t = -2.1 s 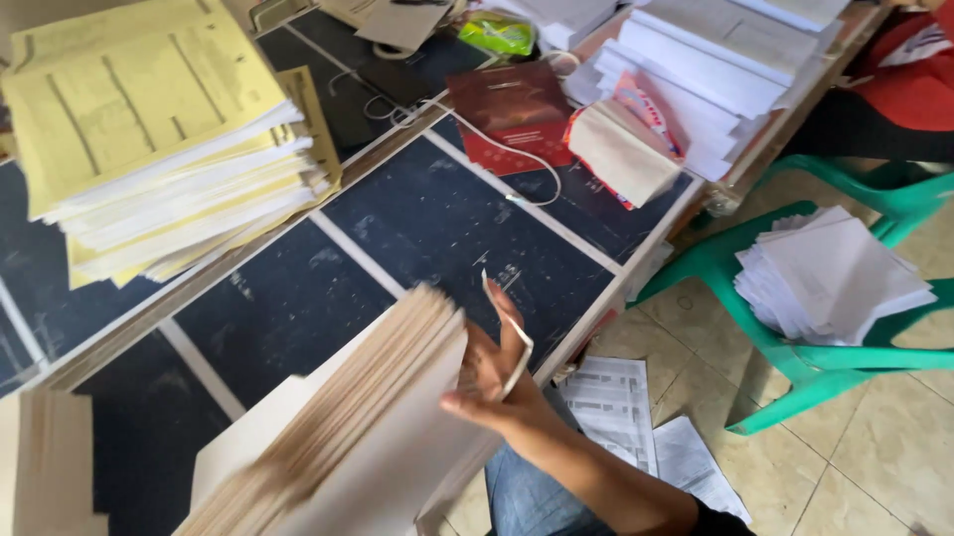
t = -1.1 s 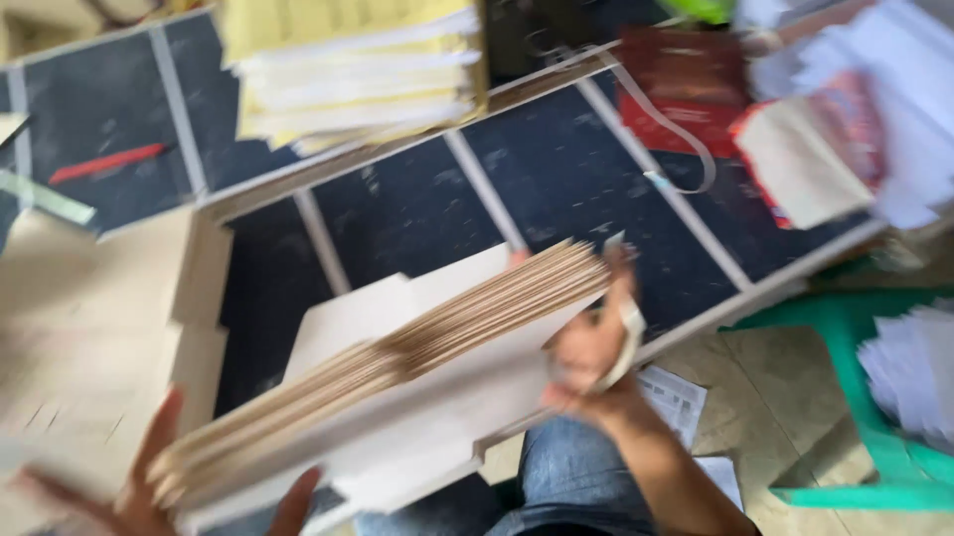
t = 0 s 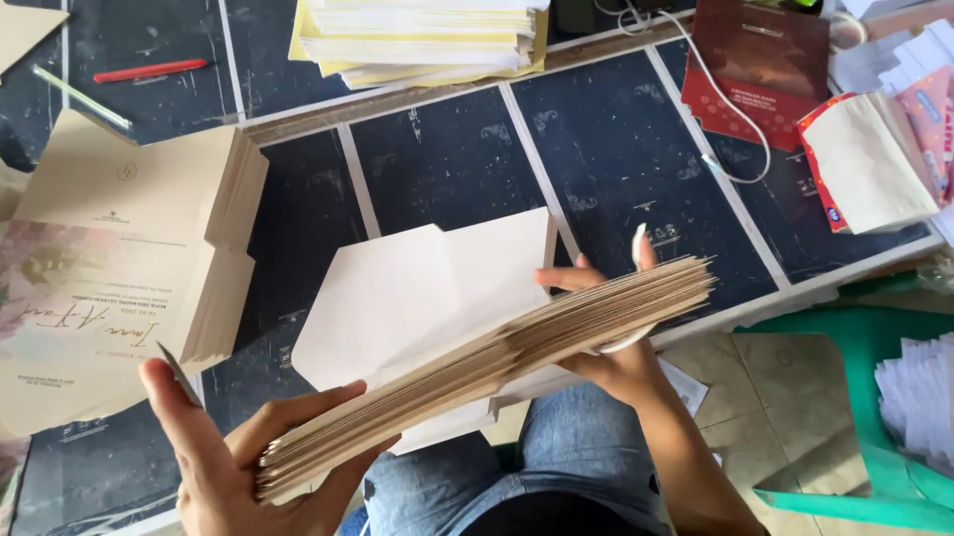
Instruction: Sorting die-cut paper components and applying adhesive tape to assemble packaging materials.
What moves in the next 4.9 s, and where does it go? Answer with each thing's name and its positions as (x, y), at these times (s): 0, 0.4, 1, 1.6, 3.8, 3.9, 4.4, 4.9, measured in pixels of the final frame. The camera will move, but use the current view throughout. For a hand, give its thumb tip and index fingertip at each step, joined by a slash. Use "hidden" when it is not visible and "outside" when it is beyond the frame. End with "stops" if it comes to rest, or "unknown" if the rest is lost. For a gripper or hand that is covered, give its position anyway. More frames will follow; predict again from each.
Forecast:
stack of beige die-cut envelope blanks: (484, 372) (375, 289) (383, 149) (418, 293) (427, 305) (415, 314) (425, 331) (399, 336)
thin roll of white tape: (629, 325) (666, 300) (716, 219) (529, 199) outside outside (584, 406) (551, 425)
small metal cutter blade: (179, 375) outside (93, 323) (176, 286) hidden hidden (181, 352) (86, 297)
left hand: (384, 435)/(142, 361) (290, 366)/outside (300, 356)/(250, 310) (340, 347)/(174, 282) (377, 410)/(308, 322) (339, 424)/(245, 351) (305, 413)/(184, 345) (222, 412)/(87, 282)
right hand: (554, 348)/(646, 236) (586, 310)/(677, 239) (562, 268)/(706, 62) (489, 305)/(415, 223) outside outside/(939, 390) (459, 372)/(472, 350) (435, 387)/(427, 391)

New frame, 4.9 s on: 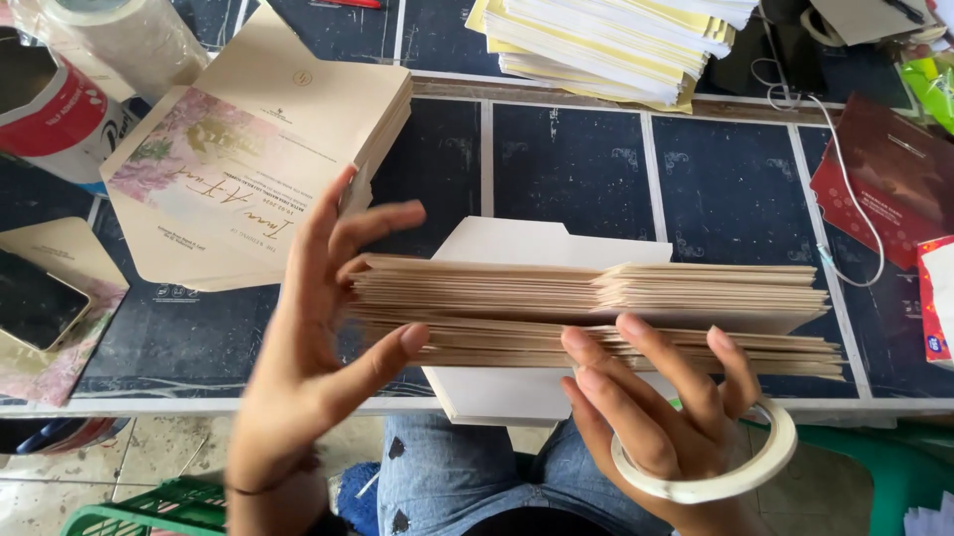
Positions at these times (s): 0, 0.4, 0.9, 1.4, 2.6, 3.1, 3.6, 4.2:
stack of beige die-cut envelope blanks: (589, 316) (595, 313) (598, 327) (599, 337) (598, 310) (612, 327) (609, 362) (604, 359)
thin roll of white tape: (704, 447) (694, 446) (697, 456) (685, 457) (706, 463) (715, 464) (728, 462) (727, 443)
small metal cutter blade: (352, 186) (563, 179) hidden hidden hidden hidden (591, 262) (578, 257)
left hand: (421, 330)/(348, 173) (550, 332)/(565, 170) (547, 326)/(552, 216) (548, 321)/(551, 233) (585, 367)/(551, 189) (604, 379)/(569, 233) (614, 364)/(587, 262) (607, 338)/(569, 265)
right hand: (567, 375)/(588, 375) (571, 368)/(578, 379) (579, 388)/(584, 401) (533, 397)/(573, 387) (572, 432)/(585, 424) (580, 427)/(587, 426) (574, 424)/(645, 418) (570, 413)/(625, 377)

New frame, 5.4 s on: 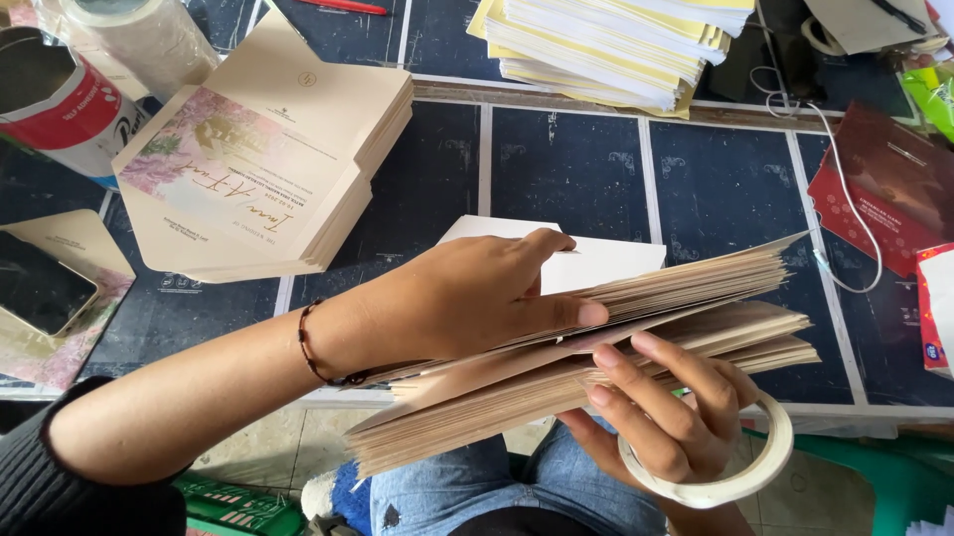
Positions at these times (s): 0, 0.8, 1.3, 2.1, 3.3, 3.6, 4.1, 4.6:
stack of beige die-cut envelope blanks: (589, 350) (584, 338) (576, 333) (580, 318) (559, 267) (572, 295) (590, 356) (547, 367)
thin roll of white tape: (707, 447) (698, 437) (706, 400) (726, 383) (798, 341) (817, 350) (870, 416) (815, 413)
small metal cutter blade: (566, 249) (573, 228) (573, 221) (576, 197) (658, 261) (652, 327) (321, 239) (291, 232)
left hand: (596, 316)/(565, 259) (587, 297)/(579, 225) (581, 297)/(580, 218) (554, 425)/(573, 188) (598, 337)/(672, 246) (631, 342)/(676, 319) (414, 314)/(306, 237) (377, 195)/(327, 129)
right hand: (558, 411)/(601, 389) (543, 434)/(583, 380) (562, 411)/(567, 345) (586, 358)/(619, 302) (698, 366)/(819, 247) (690, 345)/(792, 265) (746, 412)/(868, 330) (725, 409)/(829, 323)

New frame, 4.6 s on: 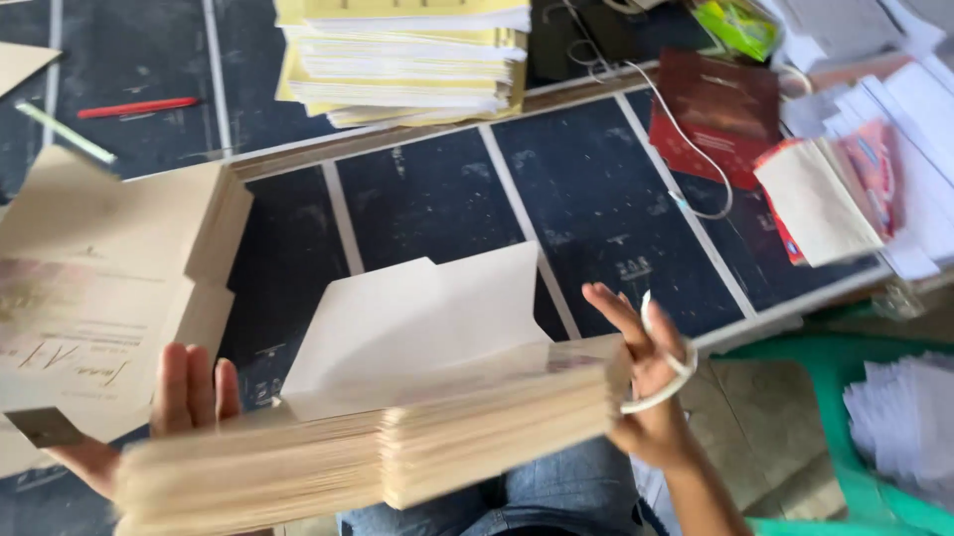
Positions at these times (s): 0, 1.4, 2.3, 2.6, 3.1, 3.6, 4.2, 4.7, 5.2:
stack of beige die-cut envelope blanks: (388, 447) (417, 427) (402, 394) (414, 372) (391, 397) (385, 315) (747, 343) (720, 275) (694, 267)
thin roll of white tape: (659, 380) (646, 406) (643, 394) (658, 376) (657, 371) (683, 373) (915, 485) (814, 413) (790, 404)
small metal cutter blade: (45, 427) (80, 408) (63, 398) (143, 366) hidden hidden (635, 190) hidden hidden
left hand: (117, 360)/(84, 288) (179, 431)/(89, 391) (195, 434)/(72, 384) (296, 486)/(222, 354) unknown
right hand: (587, 404)/(647, 290) (573, 414)/(638, 321) (565, 387)/(623, 311) (576, 390)/(618, 285) (585, 389)/(630, 298) (608, 379)/(669, 318) (829, 453)/(914, 426) (772, 378)/(836, 370) (746, 372)/(798, 361)

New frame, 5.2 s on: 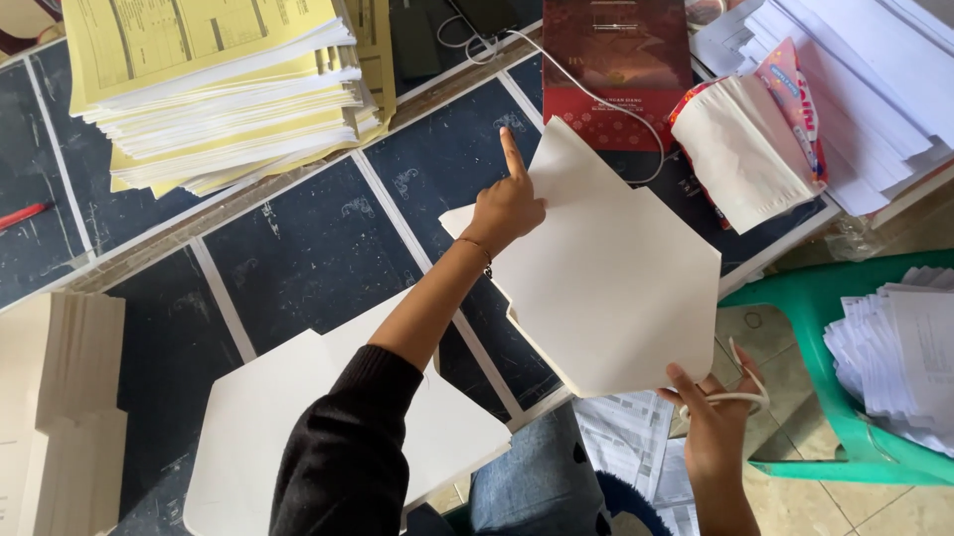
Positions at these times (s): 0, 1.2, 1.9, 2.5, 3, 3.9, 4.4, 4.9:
stack of beige die-cut envelope blanks: (596, 268) (570, 279) stops
thin roll of white tape: (726, 399) (463, 39) (504, 65) (546, 36) (507, 141) (505, 59) (536, 9) (515, 126)
small metal cutter blade: hidden hidden hidden hidden hidden (400, 118) (401, 106) (384, 205)
dark green phone: (489, 15) (435, 33) (466, 107) (419, 128) (454, 116) (462, 57) (463, 22) (463, 22)
white charging cable: (584, 92) (584, 92) (461, 49) (492, 20) (496, 85) (554, 101) (582, 117) (613, 136)
left hand: (539, 204)/(504, 134) (425, 147)/(374, 129) (437, 151)/(385, 127) (424, 152)/(372, 138) (433, 136)/(392, 139) (444, 146)/(397, 122) (438, 145)/(398, 111) (382, 102)/(313, 58)
right hand: (675, 371)/(732, 345) (411, 65)/(444, 28) (476, 75)/(479, 51) (509, 29)/(509, 27) (481, 158)/(477, 95) (471, 93)/(490, 10) (485, 31)/outside unknown

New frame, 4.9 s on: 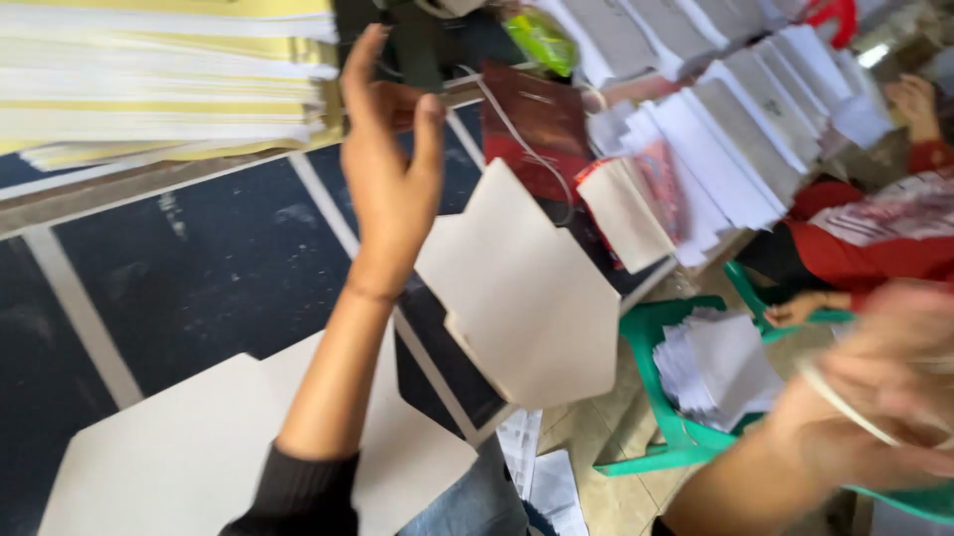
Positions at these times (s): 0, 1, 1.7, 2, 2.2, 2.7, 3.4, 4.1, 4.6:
thin roll of white tape: (487, 149) outside outside outside outside outside outside outside outside
small metal cutter blade: (361, 199) outside (399, 523) outside outside outside outside outside outside
left hand: (436, 97)/(383, 34) outside outside outside outside outside outside outside outside

